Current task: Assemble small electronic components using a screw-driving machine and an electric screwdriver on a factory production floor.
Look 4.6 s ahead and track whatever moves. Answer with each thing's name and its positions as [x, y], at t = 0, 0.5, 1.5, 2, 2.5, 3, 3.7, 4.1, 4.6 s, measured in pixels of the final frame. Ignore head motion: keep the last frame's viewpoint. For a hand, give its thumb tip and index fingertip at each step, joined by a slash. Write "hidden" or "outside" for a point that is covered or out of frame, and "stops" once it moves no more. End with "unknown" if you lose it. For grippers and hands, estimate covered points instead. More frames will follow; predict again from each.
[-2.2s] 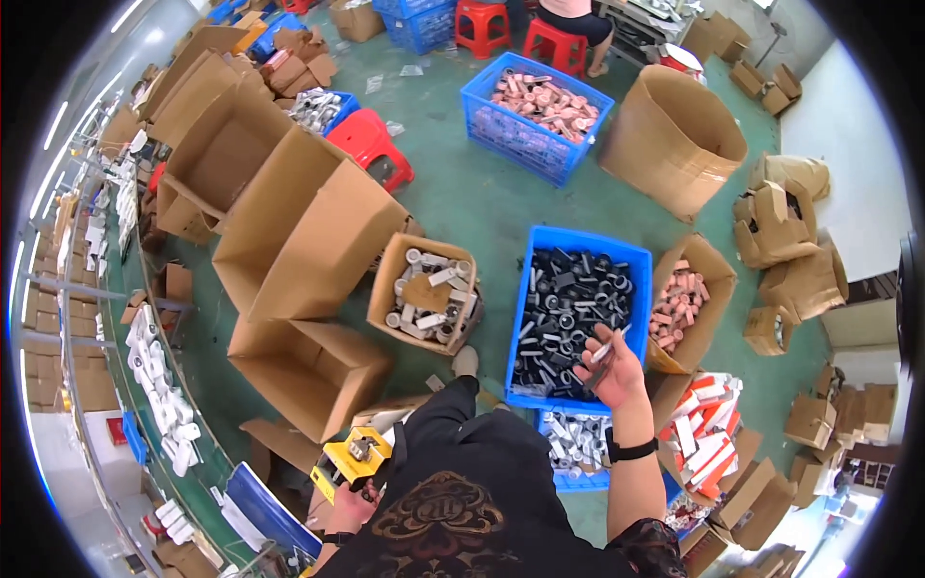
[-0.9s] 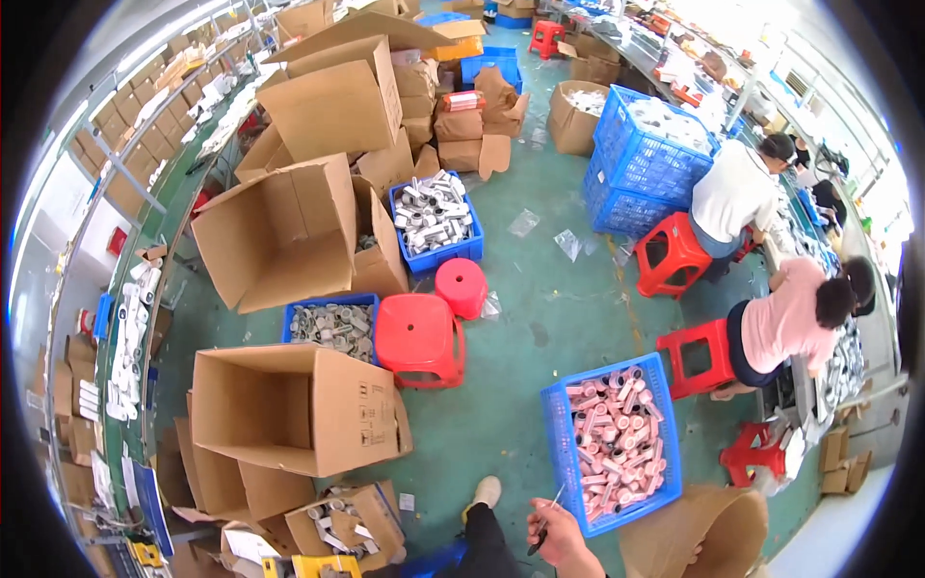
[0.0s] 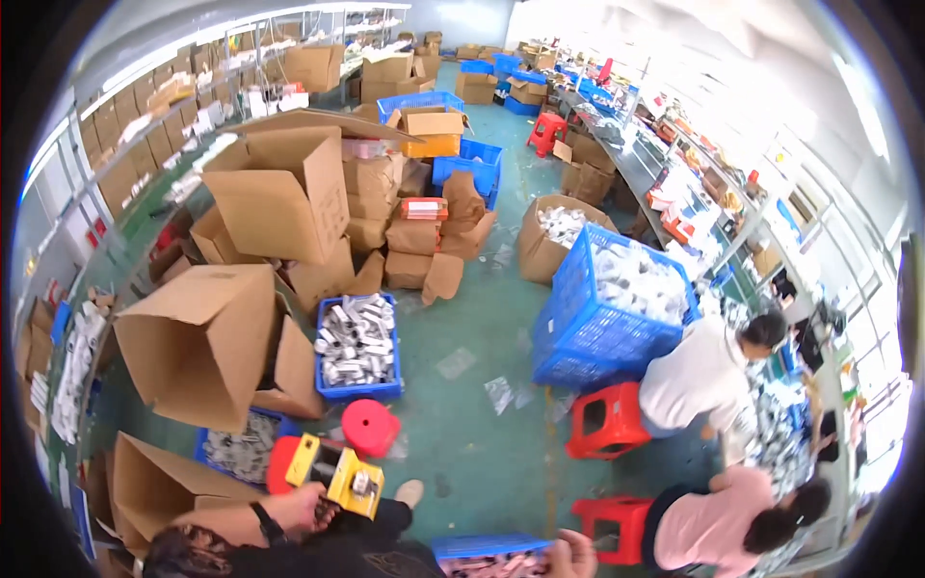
yellow screw feeder machine: [337, 475] [475, 264] [509, 162] [513, 133] [506, 120] [492, 118] [469, 92] [456, 75] [438, 70]
small black-handled screwdriver: [546, 478] [567, 314] [592, 201] [596, 148] [588, 112] [542, 85] hidden hidden [480, 82]
left hand: [328, 492]/[339, 505] [464, 279]/[468, 290] [507, 165]/[511, 169] [511, 136]/[517, 139] [506, 122]/[512, 122] [497, 120]/[501, 121] [475, 95]/[478, 96] [456, 75]/[458, 76] [439, 71]/[443, 71]
right hand: [552, 542]/[558, 533] [567, 316]/[565, 315] [590, 197]/[589, 200] [594, 146]/[595, 147] [591, 110]/[590, 113] [539, 84]/[537, 84] [526, 118]/[529, 120] [501, 106]/[502, 108] [476, 82]/[477, 84]

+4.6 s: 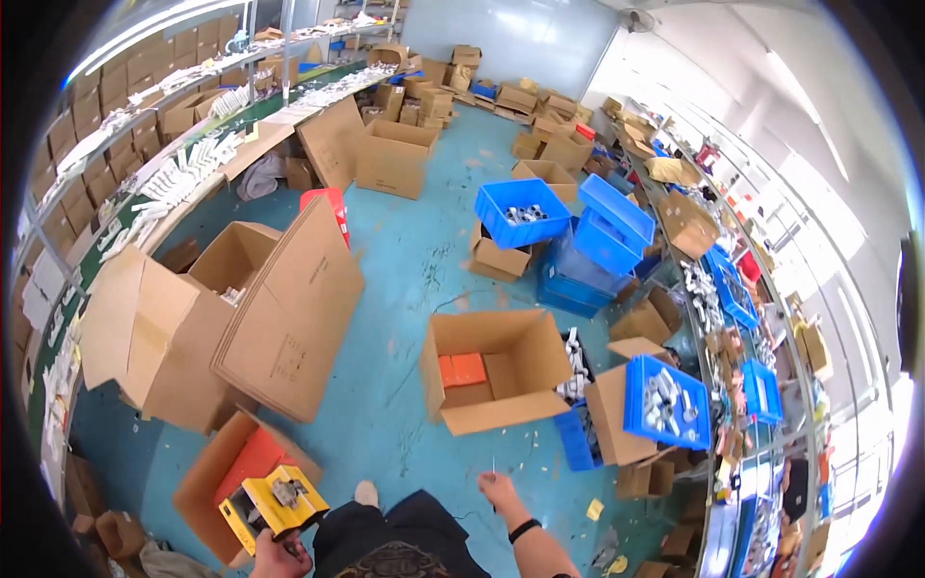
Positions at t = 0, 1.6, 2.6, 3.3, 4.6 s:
yellow screw feeder machine: [272, 507] [403, 117] [460, 104] [540, 110] [636, 128]
left hand: [272, 530]/[289, 532] [396, 114]/[392, 119] [455, 102]/[454, 105] [535, 109]/[533, 110] [634, 130]/[634, 131]
right hand: [477, 478]/[478, 478] [412, 242]/[411, 248] [502, 129]/[502, 135] [543, 110]/[545, 119] [622, 161]/[622, 165]

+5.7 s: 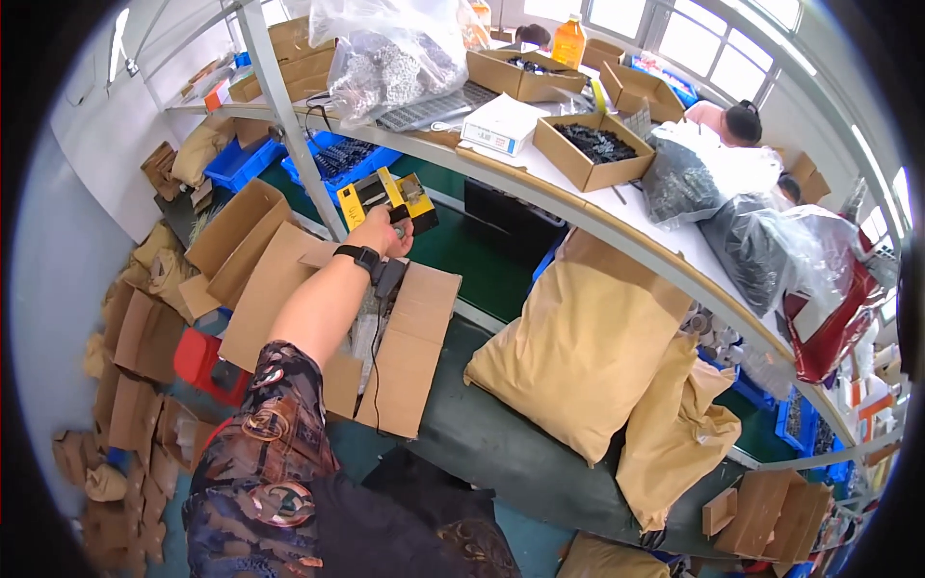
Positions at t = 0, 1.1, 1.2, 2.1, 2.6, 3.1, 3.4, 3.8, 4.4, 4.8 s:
yellow screw feeder machine: [387, 202] [394, 155] hidden hidden hidden hidden hidden hidden hidden hidden
small black-handled screwdriver: hidden hidden hidden [505, 446] [465, 283] [469, 278] [464, 279] [472, 251] hidden hidden
small dark round part: hidden hidden hidden [435, 227] [456, 292] [462, 284] hidden hidden hidden hidden
left hand: [387, 208]/[398, 215] [420, 161]/[429, 170] [421, 158]/[429, 168] [425, 195]/[447, 213] [460, 272]/[470, 272] [460, 259]/[468, 256] [459, 268]/[467, 261] [467, 236]/[474, 228] [414, 169]/[408, 155] [409, 140]/[411, 142]
right hand: [551, 574]/[542, 573] outside outside [527, 410]/[529, 408] [456, 298]/[460, 291] [463, 289]/[473, 272] [466, 288]/[471, 260] [473, 277]/[494, 240] [499, 571]/[513, 567] outside

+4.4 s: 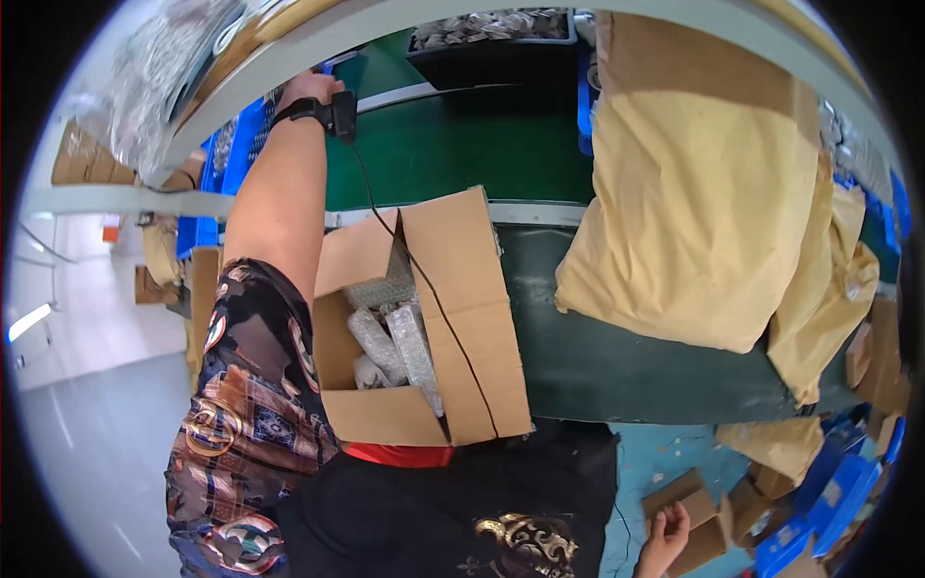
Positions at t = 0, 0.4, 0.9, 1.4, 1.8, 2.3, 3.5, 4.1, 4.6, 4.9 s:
left hand: [347, 81]/[331, 72] [319, 57]/[322, 58] [325, 37]/[322, 36] [317, 70]/[327, 55] [314, 73]/[329, 68] [733, 432]/[730, 432] [708, 528]/[708, 521] outside outside outside
right hand: [662, 517]/[676, 506] [621, 536]/[631, 528] [623, 529]/[633, 520] [644, 543]/[654, 536] outside/[751, 544] [612, 540]/[609, 536] outside outside outside outside

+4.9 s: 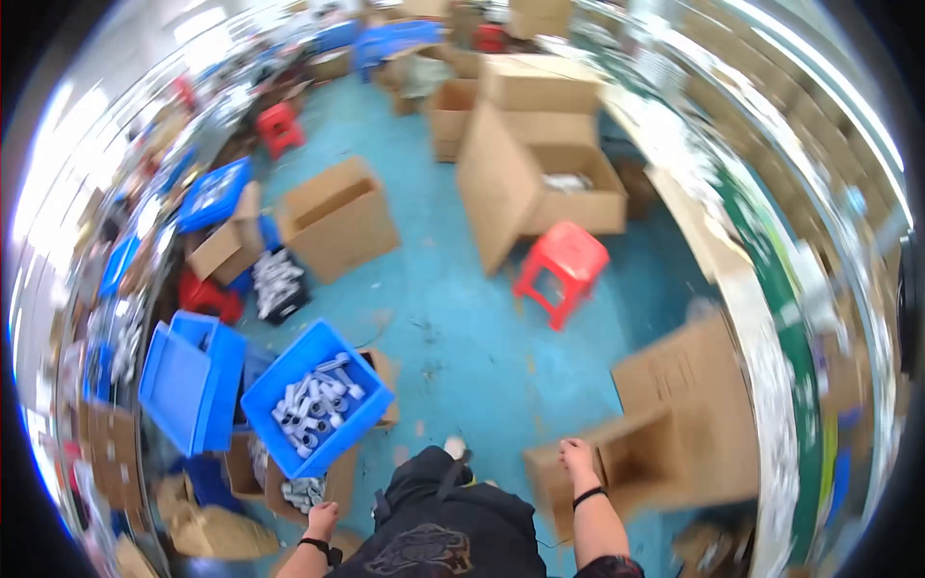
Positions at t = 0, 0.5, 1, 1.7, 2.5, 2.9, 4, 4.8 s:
left hand: [336, 504]/[338, 509] [374, 320]/[371, 327] [363, 292]/[362, 300] [336, 127]/[335, 134] [311, 129]/[311, 130] [293, 78]/[293, 81] [314, 37]/[316, 37] [356, 11]/[357, 11]
right hand: [557, 444]/[557, 446] [555, 373]/[551, 380] [486, 193]/[487, 196] [471, 151]/[471, 154] [378, 41]/[367, 51] [373, 80]/[373, 81] [357, 56]/[357, 57] [370, 24]/[371, 25]

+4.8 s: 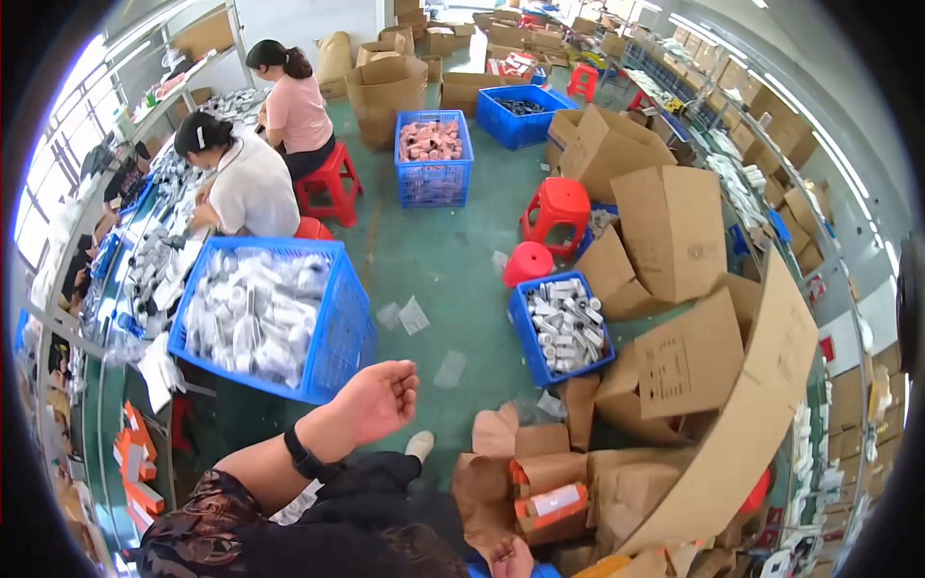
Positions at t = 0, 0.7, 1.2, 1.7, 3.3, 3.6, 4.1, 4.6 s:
left hand: [405, 365]/[409, 370] [375, 255]/[378, 257] [417, 194]/[414, 201] [442, 125]/[438, 129] [388, 60]/[388, 62] [397, 32]/[396, 35] [431, 31]/[430, 34] [450, 27]/[448, 30]
right hand: [513, 544]/[512, 538] [557, 258]/[561, 257] [571, 268]/[570, 267] [554, 168]/[553, 169] [440, 34]/[441, 36] [437, 29]/[439, 33] [458, 34]/[458, 36] [473, 32]/[473, 33]

